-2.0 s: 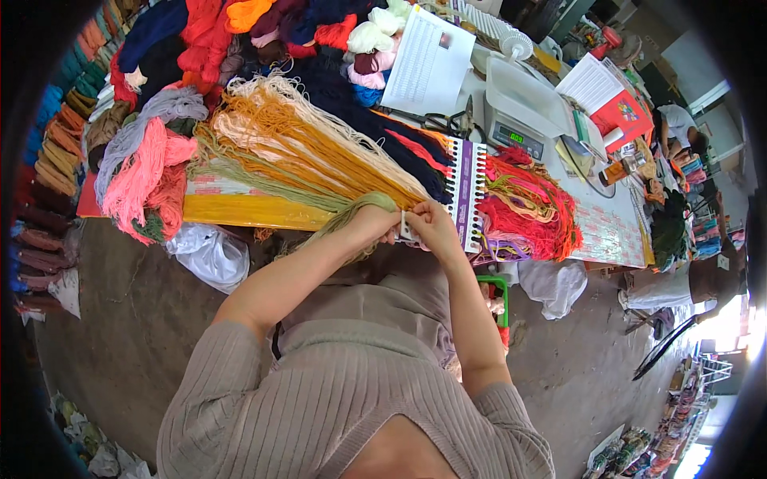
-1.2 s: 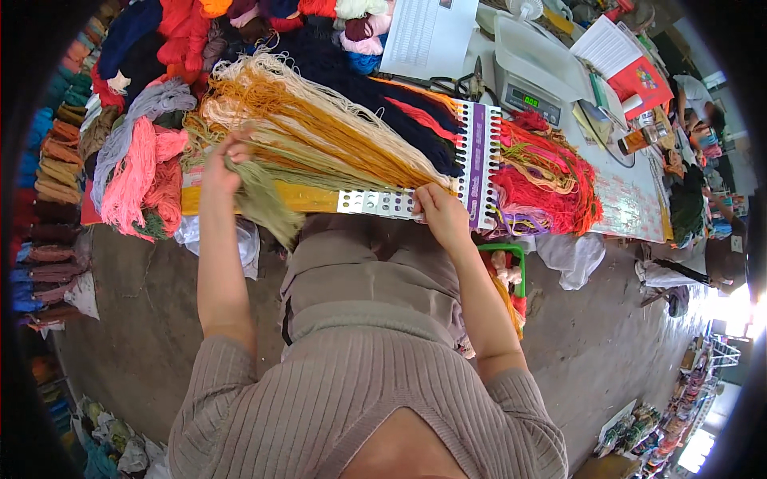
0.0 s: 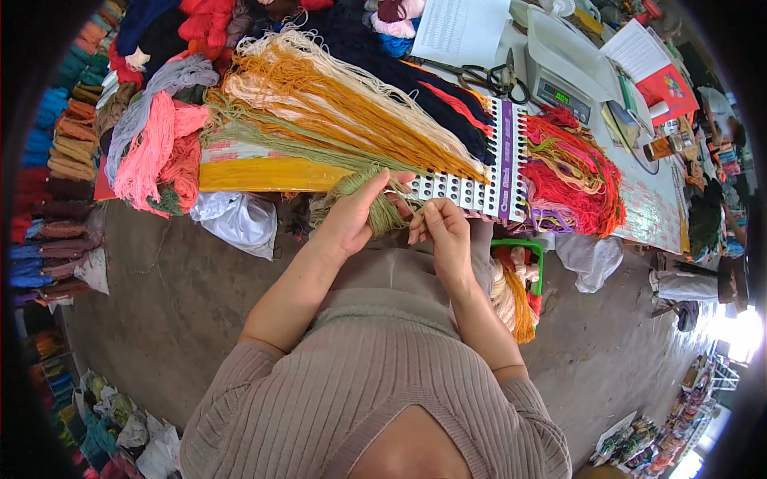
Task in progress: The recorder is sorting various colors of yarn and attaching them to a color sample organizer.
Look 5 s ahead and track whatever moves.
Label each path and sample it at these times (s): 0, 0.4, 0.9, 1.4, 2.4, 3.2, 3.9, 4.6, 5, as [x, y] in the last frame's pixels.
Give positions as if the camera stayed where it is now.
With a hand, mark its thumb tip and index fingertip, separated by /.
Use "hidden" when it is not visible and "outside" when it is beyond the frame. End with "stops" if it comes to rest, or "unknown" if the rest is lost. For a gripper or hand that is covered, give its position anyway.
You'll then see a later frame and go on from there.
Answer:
sage green yarn bundle: [369, 204] [372, 202] [347, 211] [302, 191] [349, 158] [273, 161] [393, 186] [377, 178] [400, 185]
left hand: [383, 171]/[410, 176] [385, 173]/[411, 179] [345, 173]/[359, 186] [321, 149]/[345, 138] [390, 132]/[403, 137] [287, 120]/[293, 116] [433, 184]/[435, 173] [406, 172]/[413, 140] [428, 170]/[430, 151]
right hand: [430, 205]/[419, 212] [418, 210]/[411, 216] [509, 217]/[502, 212] [561, 208]/[568, 199] [460, 186]/[462, 186] [454, 188]/[456, 191] [444, 190]/[458, 189] [445, 191]/[458, 191] [452, 189]/[459, 189]

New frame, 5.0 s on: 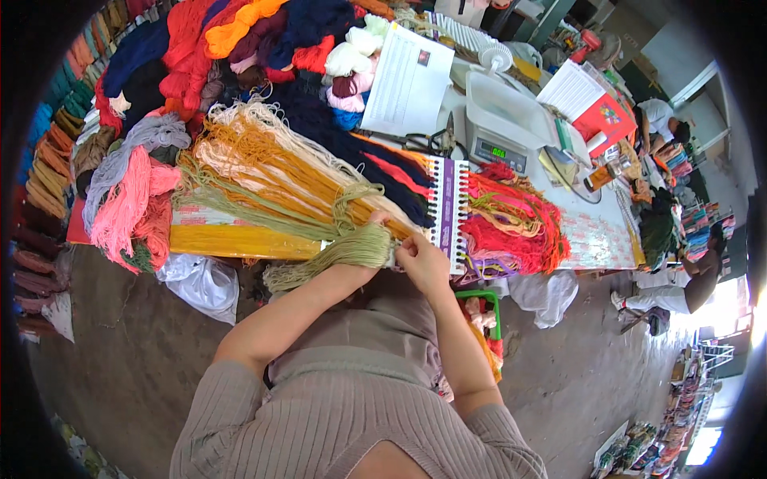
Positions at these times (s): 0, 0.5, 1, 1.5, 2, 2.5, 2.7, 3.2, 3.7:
sage green yarn bundle: [354, 249] [198, 199] [312, 262] [343, 260] [323, 247] [323, 254] [278, 268] [290, 259] [365, 261]
left hand: [378, 234]/[379, 217] [199, 136]/[199, 123] [343, 246]/[362, 246] [352, 232]/[384, 244] [350, 227]/[374, 235] [341, 238]/[353, 263] [217, 218]/[222, 228] [340, 217]/[364, 222] [400, 236]/[406, 244]
right hand: [400, 250]/[407, 249] [398, 250]/[407, 249] [359, 269]/[360, 266] [400, 268]/[388, 280] [406, 267]/[396, 280] [422, 280]/[421, 282] [576, 283]/[568, 278] [459, 252]/[462, 245] [423, 243]/[420, 246]

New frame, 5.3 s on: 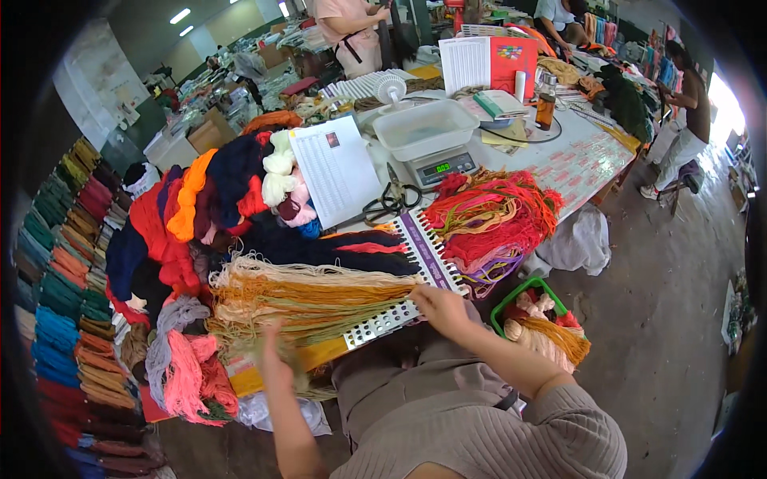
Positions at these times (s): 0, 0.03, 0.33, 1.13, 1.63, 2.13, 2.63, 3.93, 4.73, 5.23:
sage green yarn bundle: [276, 359] [299, 360] [374, 343] [364, 340] [352, 339] [265, 368] [391, 325] [382, 311] [376, 347] [367, 342]
left hand: [270, 325]/[278, 319] [290, 329]/[298, 323] [370, 312]/[399, 306] [357, 312]/[387, 303] [355, 315]/[387, 323] [215, 347]/[225, 319] [407, 291]/[420, 293] [423, 300]/[428, 309] [378, 319]/[407, 313] [358, 313]/[388, 303]
right hand: [410, 302]/[413, 300] [407, 306]/[409, 302] [391, 327]/[391, 332] [399, 329]/[398, 331] [403, 340]/[406, 343] [614, 226]/[608, 223] [432, 281]/[431, 281] [427, 290]/[427, 292] [397, 337]/[396, 339] [415, 324]/[413, 336]

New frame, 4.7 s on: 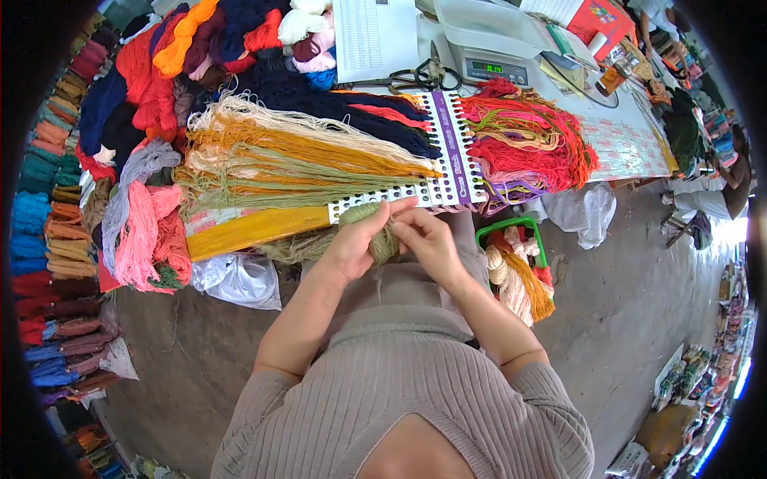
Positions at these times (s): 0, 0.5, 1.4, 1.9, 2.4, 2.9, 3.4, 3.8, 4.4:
sage green yarn bundle: [369, 234] [362, 225] [247, 241] [385, 214] [393, 201] [376, 184] [378, 192] [286, 217] [215, 225]
left hand: [383, 200]/[416, 204] [363, 188]/[400, 186] [182, 220]/[187, 204] [400, 171]/[422, 174] [437, 179]/[444, 187] [432, 180]/[433, 182] [430, 186]/[431, 195] [291, 176]/[307, 174] [213, 186]/[217, 179]
right hand: [396, 228]/[394, 231] [423, 220]/[416, 233] [634, 226]/[627, 223] [469, 185]/[469, 179] [454, 182]/[453, 183] [451, 184]/[452, 184] [449, 192]/[448, 195] [448, 192]/[449, 192] [457, 195]/[454, 194]

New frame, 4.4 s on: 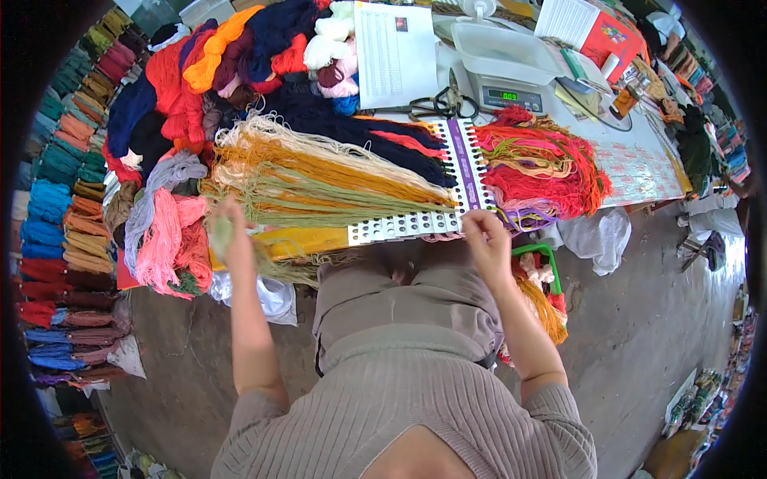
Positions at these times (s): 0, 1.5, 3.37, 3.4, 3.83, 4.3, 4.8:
sage green yarn bundle: [234, 239] [371, 312] [522, 297] stops
lavender yarn bundle: [158, 182] [158, 182] [158, 182] [158, 182] [153, 201] [111, 207] [246, 248]
bright pink yarn bundle: [162, 237] [162, 237] [152, 257] [151, 260] [159, 230] stops
left hand: [234, 202]/[238, 196] [363, 367]/[401, 356] [167, 198]/[167, 194] [161, 196]/[160, 193] [177, 181]/[167, 158] [119, 182]/[113, 197] [238, 255]/[196, 218]
right hand: [467, 221]/[465, 220] [414, 291]/[415, 273] [556, 244]/[556, 240] [555, 243]/[556, 239] [553, 262]/[552, 257] [526, 271]/[526, 263] [311, 323]/[294, 264]

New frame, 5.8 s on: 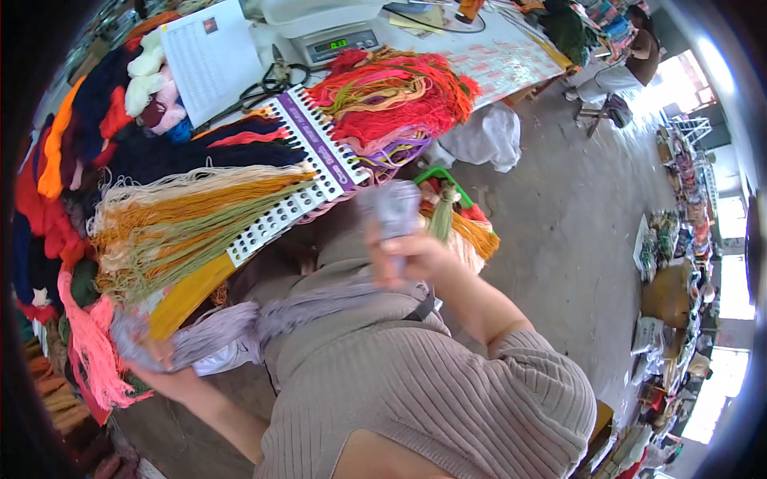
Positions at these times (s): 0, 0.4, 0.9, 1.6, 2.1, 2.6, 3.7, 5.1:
lavender yarn bundle: [270, 316] [158, 374] [195, 324] [200, 316] [188, 355] [245, 299] [191, 346] [188, 334]
lavender yarn bundle, split portion: hidden [544, 209] [433, 227] stops
left hand: [124, 358]/[133, 332] [112, 400]/[112, 368] [192, 332]/[188, 317] [196, 304]/[188, 284] [140, 348]/[141, 324] [197, 349]/[197, 344] [218, 313]/[228, 289] [197, 294]/[220, 273]
right hand: [389, 246]/[369, 238] [528, 223]/[524, 208] [429, 196]/[427, 183] [239, 267]/[239, 277] [246, 295]/[259, 315] [292, 219]/[287, 255] [250, 311]/[244, 310] [261, 271]/[265, 281]

